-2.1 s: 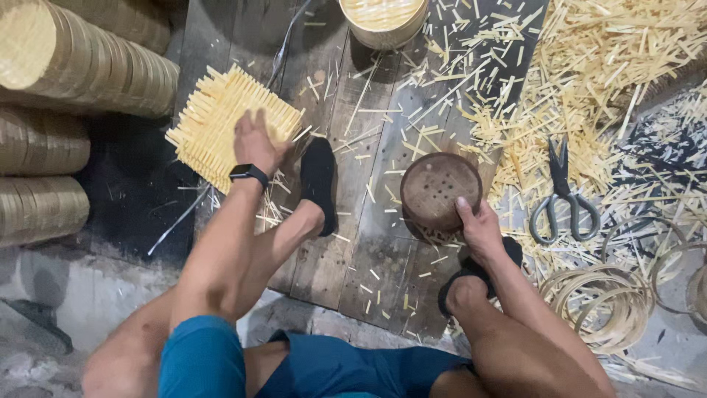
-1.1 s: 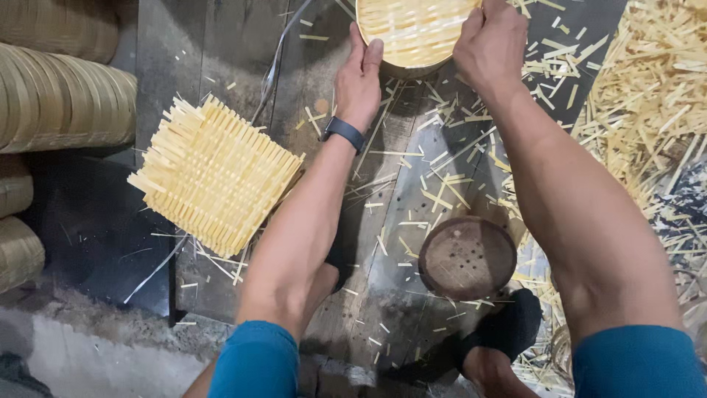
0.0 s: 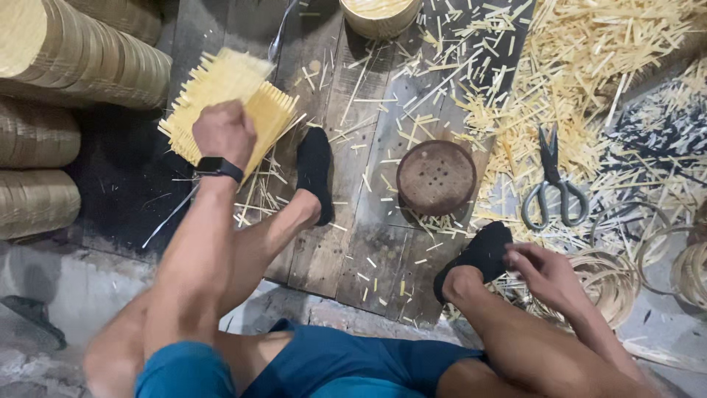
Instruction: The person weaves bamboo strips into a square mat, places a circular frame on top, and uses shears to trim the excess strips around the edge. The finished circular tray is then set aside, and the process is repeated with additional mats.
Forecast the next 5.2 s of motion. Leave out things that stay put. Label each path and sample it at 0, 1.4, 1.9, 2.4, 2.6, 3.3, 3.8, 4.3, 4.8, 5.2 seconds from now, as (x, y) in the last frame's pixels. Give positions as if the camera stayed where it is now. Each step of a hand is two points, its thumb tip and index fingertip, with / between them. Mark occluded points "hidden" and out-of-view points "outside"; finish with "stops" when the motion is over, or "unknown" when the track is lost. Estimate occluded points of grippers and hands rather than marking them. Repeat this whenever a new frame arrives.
woven bamboo mat: (230, 94) (437, 164) stops
thin bamboo hoop: hidden hidden hidden (581, 186) (516, 226) (484, 230) (474, 223) (455, 199) (434, 173) (436, 169)
left hand: (245, 115)/(242, 120) (393, 170)/(390, 163) (382, 146)/(359, 126) (475, 143)/(494, 137) (486, 175)/(482, 190) (469, 153)/(471, 186) (452, 158)/(442, 175) (409, 145)/(414, 152) (395, 162)/(393, 154) (396, 161)/(393, 152)
right hand: (512, 255)/(507, 248) (484, 184)/(500, 177) (624, 227)/(624, 230) (594, 205)/(589, 186) (544, 205)/(577, 182) (480, 181)/(493, 169) (543, 183)/(525, 208) (519, 203)/(515, 194) (475, 176)/(483, 171) (476, 176)/(480, 172)

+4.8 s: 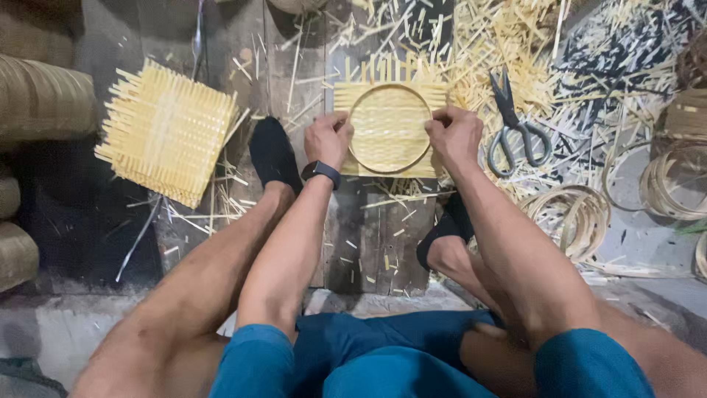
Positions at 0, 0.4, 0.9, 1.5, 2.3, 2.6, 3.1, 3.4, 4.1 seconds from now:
left hand: (349, 125)/(346, 117) (350, 124)/(345, 116) (349, 128)/(343, 122) (351, 129)/(346, 121) (395, 87)/(394, 82) (394, 87)/(393, 82) (393, 84)/(391, 85) (389, 82)/(389, 79) (392, 77)/(372, 54)
right hand: (430, 123)/(436, 116) (431, 123)/(434, 119) (430, 126)/(435, 123) (434, 126)/(440, 123) (389, 171)/(385, 179) (392, 165)/(393, 159) (381, 170)/(382, 184) (402, 138)/(408, 148) (415, 49)/(404, 50)

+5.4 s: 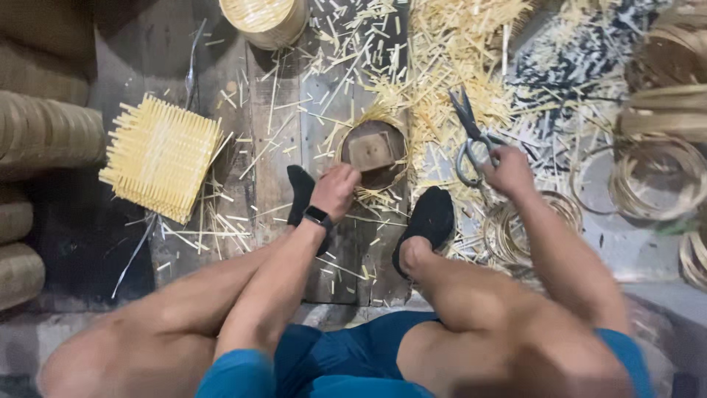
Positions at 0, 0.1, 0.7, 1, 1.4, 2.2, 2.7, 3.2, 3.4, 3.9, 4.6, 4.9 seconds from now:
round wooden mold with block handle: (372, 151) (372, 145) (379, 129) (376, 135) (375, 133) (378, 140) (385, 141) (381, 141) stops
large metal shears: (475, 135) (474, 135) (471, 164) (440, 162) (437, 147) (432, 142) (429, 136) (430, 138) (433, 138) (425, 135) (434, 137) (436, 136)
woven bamboo mat: (370, 153) (369, 146) (378, 125) (376, 132) (373, 133) (374, 138) hidden hidden hidden hidden hidden hidden
thin bamboo hoop: (372, 153) (372, 147) (379, 129) (376, 135) (375, 134) (378, 140) (385, 141) (381, 141) stops
left hand: (353, 183)/(361, 171) (356, 179)/(350, 152) (374, 160)/(383, 125) (370, 158)/(363, 115) (388, 157)/(356, 114) (397, 159)/(358, 115) (393, 166)/(374, 117) (380, 169)/(382, 118) (395, 159)/(375, 118) (385, 173)/(393, 132) (387, 162)/(375, 114) (378, 168)/(390, 121)
right hand: (479, 164)/(492, 154) (475, 169)/(495, 154) (457, 184)/(478, 185) (433, 176)/(452, 162) (433, 159)/(457, 156) (439, 156)/(463, 145) (438, 152)/(459, 140) (442, 153)/(458, 145) (439, 154)/(461, 144) (440, 153)/(461, 145) (447, 152)/(464, 148) (445, 156)/(462, 152)

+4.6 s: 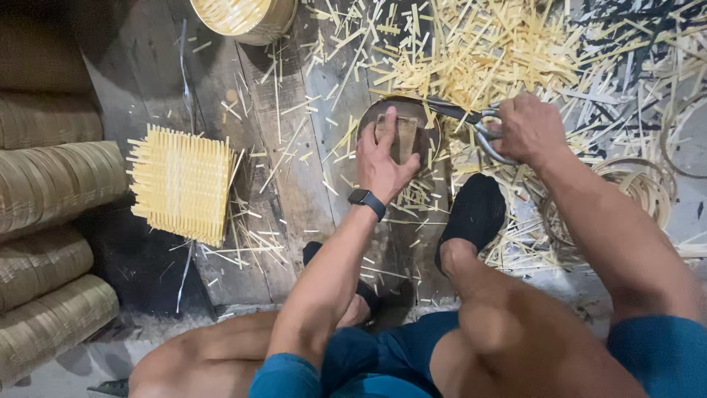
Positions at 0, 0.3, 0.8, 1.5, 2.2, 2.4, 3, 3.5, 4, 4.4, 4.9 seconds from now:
round wooden mold with block handle: (399, 135) (400, 137) (406, 140) (417, 151) (417, 147) (419, 148) (407, 149) (449, 145) (534, 120) (530, 121) (527, 115)
large metal shears: (473, 117) (475, 116) (475, 115) (546, 83) stops
woven bamboo mat: hidden hidden hidden hidden hidden hidden hidden (406, 143) (378, 130) (309, 19) outside
thin bamboo hoop: (399, 135) (400, 137) (406, 139) (418, 149) (417, 146) (419, 148) (405, 149) (406, 143) (378, 130) (309, 19) outside
left hand: (414, 159)/(393, 107) (404, 168)/(413, 114) (399, 170)/(429, 130) (406, 113)/(403, 109) (382, 151)/(376, 147) (384, 149)/(376, 144) (380, 162)/(383, 165) (372, 134)/(369, 143) (420, 154)/(404, 131) (312, 88)/(322, 65) (246, 25)/(251, 5)
right hand: (491, 130)/(513, 121) (488, 135)/(511, 126) (494, 132)/(510, 126) (448, 131)/(454, 130) (452, 153)/(456, 160) (452, 153)/(455, 160) (442, 158)/(451, 143) (457, 147)/(458, 131) (514, 127)/(560, 95) (515, 127)/(557, 95) (509, 123)/(550, 88)

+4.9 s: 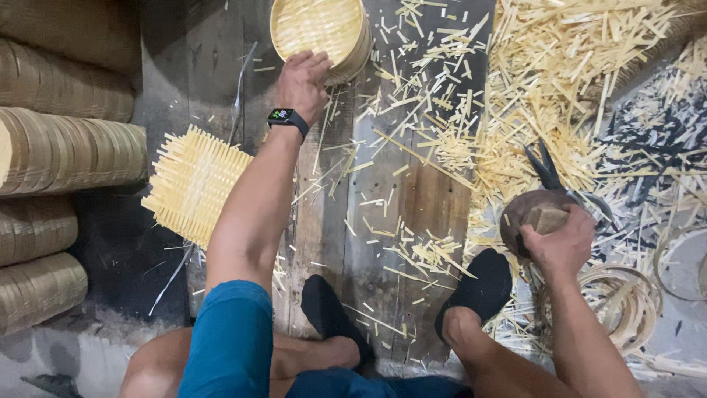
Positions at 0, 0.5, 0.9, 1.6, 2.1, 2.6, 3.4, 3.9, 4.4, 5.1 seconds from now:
round wooden mold with block handle: (540, 222) (510, 213) (409, 211) (414, 203) hidden hidden hidden hidden hidden hidden
woven bamboo mat: (317, 24) (318, 59) stops
thin bamboo hoop: (317, 24) (318, 59) stops
woven bamboo mat: hidden hidden (192, 203) (312, 187) (410, 217) (418, 208) (427, 210) stops
bundle of coiled bamboo hoops: hidden hidden hidden hidden hidden hidden outside (694, 256) (676, 256) (676, 256)
thin bamboo hoop: hidden hidden hidden hidden hidden hidden hidden hidden (662, 315) (404, 288)
left hand: (319, 77)/(330, 62) (405, 174)/(397, 170) (357, 195)/(347, 180) (325, 216)/(327, 205) (398, 257)/(397, 250) (374, 208)/(368, 199) (325, 201)/(310, 188) (490, 296)/(521, 292) (483, 387)/outside (358, 233)/(372, 247)
right hand: (526, 226)/(567, 207) (532, 220)/(528, 196) (429, 223)/(428, 228) (460, 227)/(452, 233) (446, 221)/(451, 214) (451, 217)/(462, 215) outside (702, 300)/(691, 292) outside (426, 283)/(430, 255)

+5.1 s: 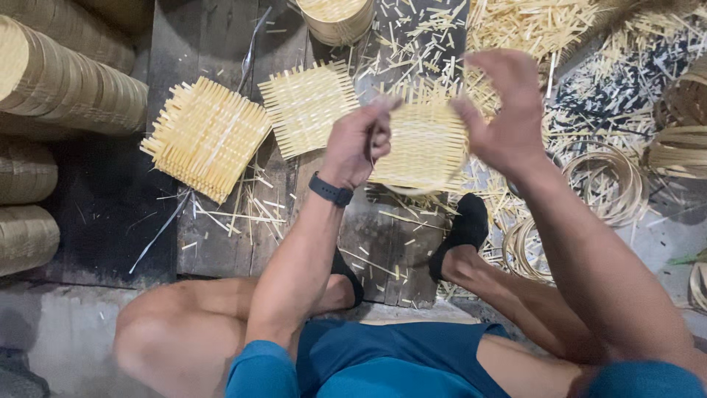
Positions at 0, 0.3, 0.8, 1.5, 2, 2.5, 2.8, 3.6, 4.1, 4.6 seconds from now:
thin bamboo hoop: (418, 149) (421, 187) (428, 162) (420, 141) (409, 145) (408, 138) (410, 145) (419, 138) (415, 141) (413, 147)
left hand: (380, 98)/(390, 115) (383, 86)/(400, 143) (389, 98)/(406, 122) (382, 89)/(378, 106) (371, 139)/(367, 133) (373, 135)/(369, 129) (373, 139)/(367, 135) (414, 105)/(413, 96) (414, 103)/(414, 99) (413, 107)/(410, 111)
right hand: (449, 107)/(454, 77) (396, 153)/(398, 135) (444, 105)/(442, 103) (462, 114)/(455, 130) (444, 138)/(449, 136) (447, 135)/(452, 133) (448, 139)/(453, 137) (419, 163)/(419, 181) (412, 168)/(413, 183) (431, 104)/(432, 112)

